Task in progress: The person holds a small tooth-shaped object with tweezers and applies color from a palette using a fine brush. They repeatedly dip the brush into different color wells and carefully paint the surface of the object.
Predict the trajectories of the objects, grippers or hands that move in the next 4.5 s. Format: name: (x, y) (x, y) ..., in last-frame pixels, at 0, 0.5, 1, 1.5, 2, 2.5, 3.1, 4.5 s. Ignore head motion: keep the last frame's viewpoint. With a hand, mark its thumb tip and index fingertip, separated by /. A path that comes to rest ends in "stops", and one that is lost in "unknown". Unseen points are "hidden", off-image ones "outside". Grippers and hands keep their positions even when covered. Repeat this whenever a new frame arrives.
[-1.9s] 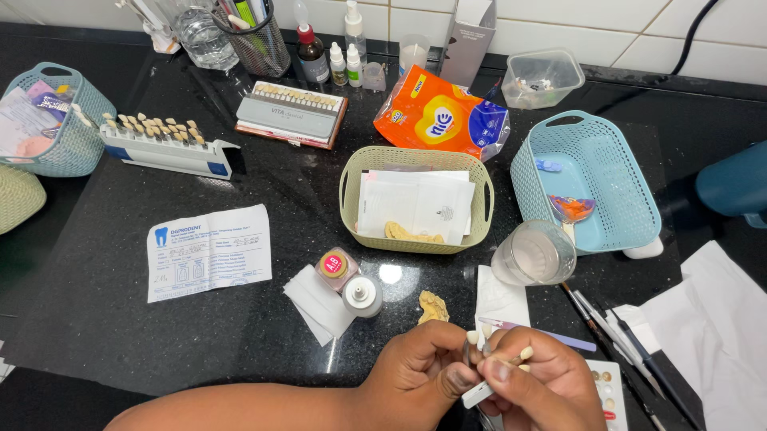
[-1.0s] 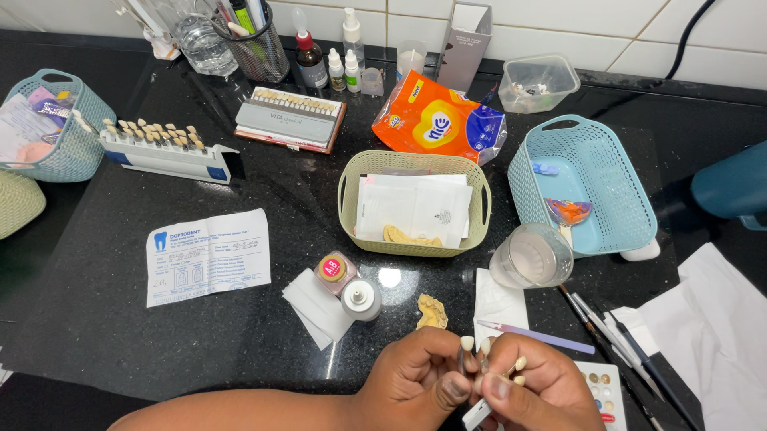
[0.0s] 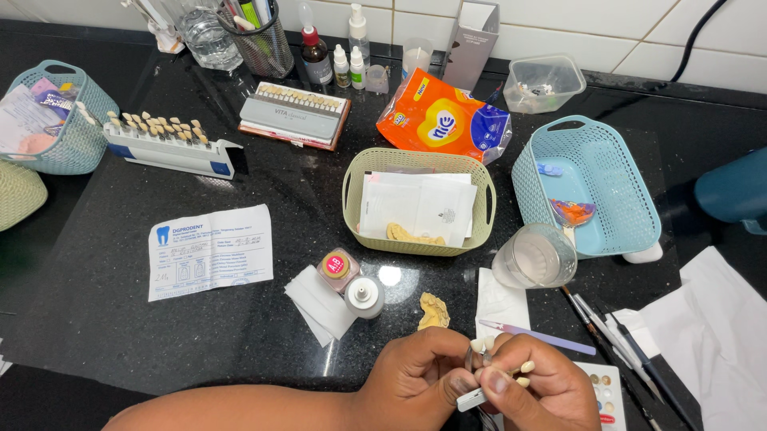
small ceramic tooth crown: (477, 345) (477, 346) (482, 353) outside outside outside outside (497, 331)
metal ring-handled tweezers: (470, 363) (469, 364) (479, 394) outside outside outside outside (505, 399)
white shade tab holder with sample teeth: (482, 390) (483, 391) (523, 373) (483, 360) (471, 391) stops
fine brush with dark blue-grey handle: (657, 376) (657, 376) (657, 376) (657, 376) (657, 376) (657, 376) (657, 376) outside
left hand: (468, 382)/(475, 365) (466, 381)/(474, 364) (471, 387)/(474, 373) outside outside outside outside (499, 383)/(500, 379)
right hand: (489, 373)/(490, 383) (488, 375)/(491, 385) (541, 365)/(536, 374) (477, 381)/(498, 375) outside/(537, 394) outside outside outside

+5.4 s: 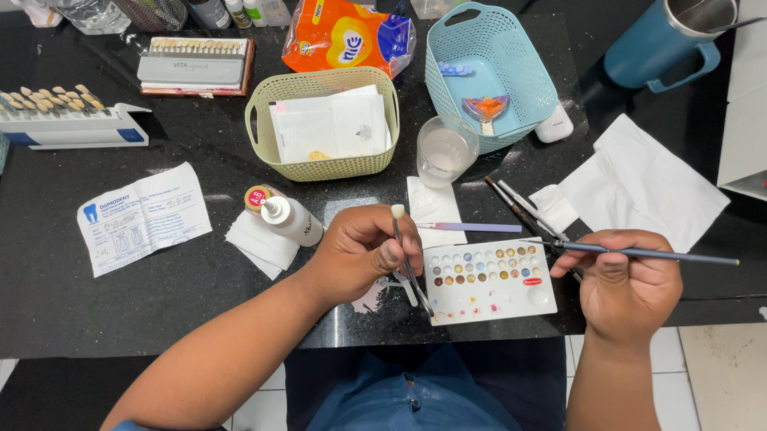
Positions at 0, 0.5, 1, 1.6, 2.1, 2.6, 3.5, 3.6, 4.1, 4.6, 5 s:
small ceramic tooth crown: (398, 211) (397, 205) (404, 212) (407, 216) (407, 216) (409, 216) (416, 226) (416, 225) (416, 222) (410, 212) (410, 212)
metal ring-handled tweezers: (409, 266) (398, 262) (395, 270) (395, 270) (389, 271) (390, 272) (391, 277) (392, 277) (394, 275) (395, 267) (394, 269)
fine brush with dark blue-grey handle: (635, 253) (598, 259) (581, 259) (600, 260) (640, 265) (522, 352) (510, 344) (509, 343) (541, 328) (621, 253) (516, 346)
right hand: (614, 255)/(603, 249) (571, 257)/(569, 255) (550, 256)/(551, 253) (569, 255)/(568, 258) (619, 261)/(619, 268) (488, 338)/(507, 329) (476, 333)/(490, 328) (476, 332)/(490, 328) (523, 323)/(533, 314) (569, 271)/(591, 261) (467, 329)/(497, 329)

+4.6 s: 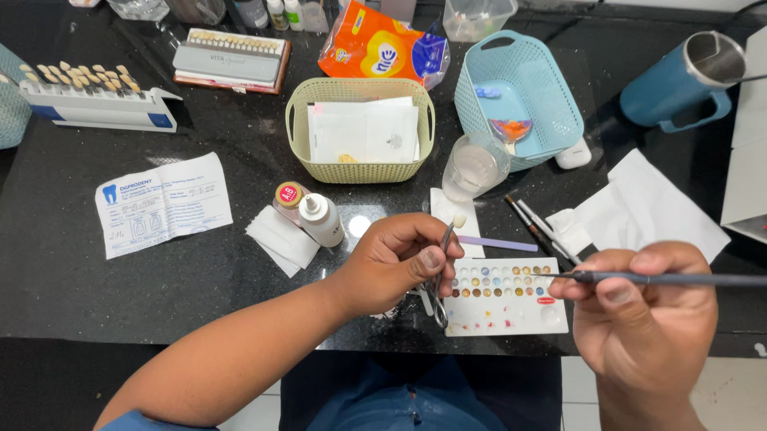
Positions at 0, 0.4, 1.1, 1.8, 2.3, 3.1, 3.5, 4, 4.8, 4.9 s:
small ceramic tooth crown: (459, 220) (457, 220) (464, 227) (464, 225) (458, 224) (465, 238) (466, 237) (449, 222) (443, 218) (443, 219)
metal ring-handled tweezers: (439, 273) (437, 275) (439, 278) (442, 279) (450, 274) (453, 273) (453, 267) (442, 261) stops
fine brush with dark blue-grey handle: (659, 279) (540, 360) (528, 368) (617, 334) (592, 251) (556, 254) (549, 256) (627, 264) (525, 375) (522, 376)
left hand: (436, 257)/(453, 255) (436, 257)/(452, 255) (439, 262)/(455, 260) (440, 262)/(458, 260) (443, 258)/(458, 249) (448, 261)/(466, 253) (449, 259)/(470, 248) (436, 250)/(449, 240) (430, 254)/(442, 231) (432, 254)/(443, 233)
right hand: (610, 292)/(631, 284) (493, 341)/(527, 343) (481, 342)/(510, 348) (572, 325)/(585, 323) (539, 249)/(564, 231) (522, 246)/(553, 230) (521, 251)/(554, 238) (577, 250)/(602, 231) (480, 344)/(498, 348) (479, 345)/(497, 348)

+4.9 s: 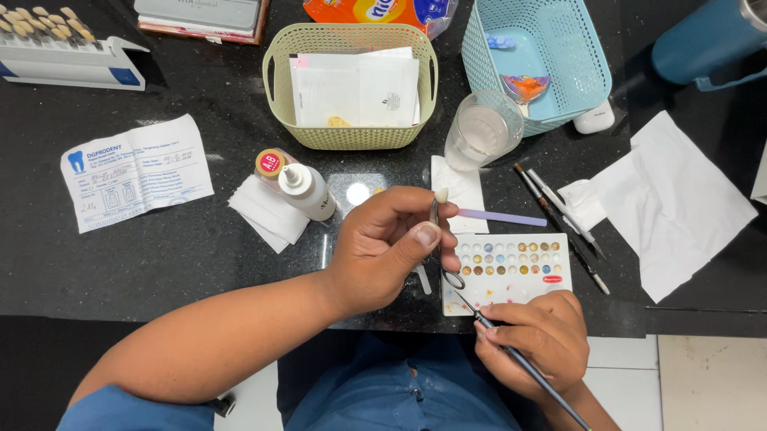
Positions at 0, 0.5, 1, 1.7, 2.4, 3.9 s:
small ceramic tooth crown: (441, 195) (447, 201) (452, 198) (466, 210) (471, 219) (474, 224)
metal ring-handled tweezers: (437, 239) (439, 245) (441, 243) (445, 258) stops
fine brush with dark blue-grey handle: (524, 362) (521, 361) (568, 354) (588, 258) (566, 260) (565, 267)
left hand: (428, 235)/(441, 212) (432, 238)/(449, 220) (436, 237)/(453, 221) (441, 241)/(468, 227) (449, 244)/(467, 239) (451, 246)/(466, 244)
right hand: (478, 327)/(497, 333) (477, 328)/(493, 332) (515, 324)/(539, 321) (539, 241)/(563, 230) (535, 262)/(558, 244) (528, 266)/(553, 249)

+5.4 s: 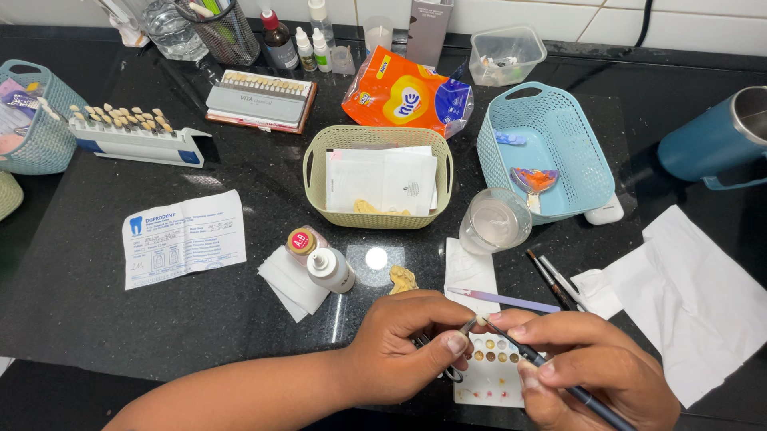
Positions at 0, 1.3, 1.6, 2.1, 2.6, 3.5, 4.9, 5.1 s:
small ceramic tooth crown: (482, 320) (468, 291) (469, 289) (469, 296) (472, 300) (484, 324) (481, 342) (483, 344)
metal ring-handled tweezers: (451, 347) (441, 348) (438, 348) (439, 349) (440, 351) (447, 366) (452, 369) (452, 371)
fine brush with dark blue-grey handle: (561, 377) (615, 408) outside outside outside outside (567, 426) (567, 427)
left hand: (462, 339)/(479, 332) (446, 326)/(470, 314) (446, 323)/(468, 311) (446, 329)/(468, 317) (447, 332)/(470, 317) (454, 351)/(476, 337) (455, 362)/(477, 354) (456, 363)/(478, 354)
right hand: (525, 368)/(542, 356) (567, 386)/(585, 378) (519, 418)/(543, 420) (484, 422)/outside (482, 415)/(494, 423) (582, 411)/(596, 410) (532, 404)/(560, 397) (531, 406)/(555, 399)

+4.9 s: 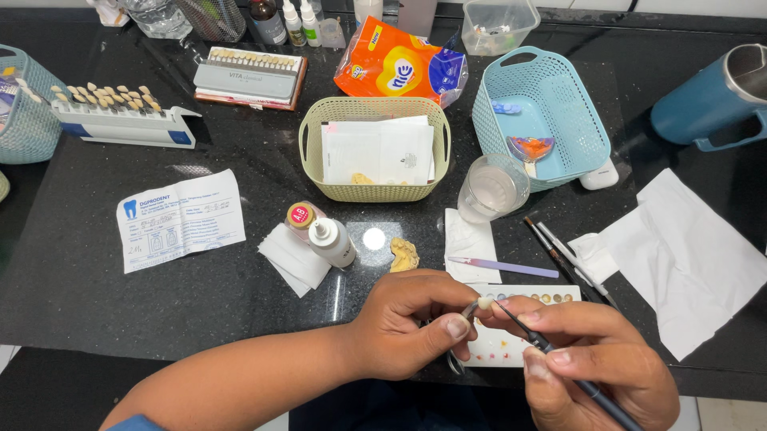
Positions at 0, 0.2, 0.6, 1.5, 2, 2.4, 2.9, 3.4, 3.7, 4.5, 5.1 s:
small ceramic tooth crown: (484, 302) (486, 303) (485, 305) (488, 307) (489, 309) (481, 288) (464, 266) (469, 270) (468, 270) (486, 296) (481, 291)
metal ring-handled tweezers: (457, 329) (457, 331) (457, 331) (454, 331) (455, 333) (452, 319) (444, 304) (447, 307) (446, 305) (456, 324) (455, 320)
fine brush with dark blue-grey handle: (570, 370) (571, 371) (570, 371) (568, 375) (570, 377) (615, 391) (537, 412) (533, 409) (532, 408) (641, 362) (607, 354)
left hand: (459, 322)/(480, 314) (460, 323)/(481, 314) (461, 324)/(482, 314) (463, 326)/(480, 315) (465, 328)/(481, 317) (460, 310)/(478, 296) (448, 294)/(465, 279) (448, 299)/(466, 278) (448, 296)/(468, 278) (459, 316)/(480, 301) (455, 314)/(482, 297)
right hand: (536, 353)/(563, 344) (535, 355)/(559, 346) (536, 356)/(560, 350) (535, 359)/(561, 351) (532, 361)/(558, 354) (561, 359)/(583, 354) (497, 375)/(508, 379) (493, 371)/(501, 376) (491, 371)/(498, 374) (594, 349)/(605, 349) (553, 327)/(568, 321)

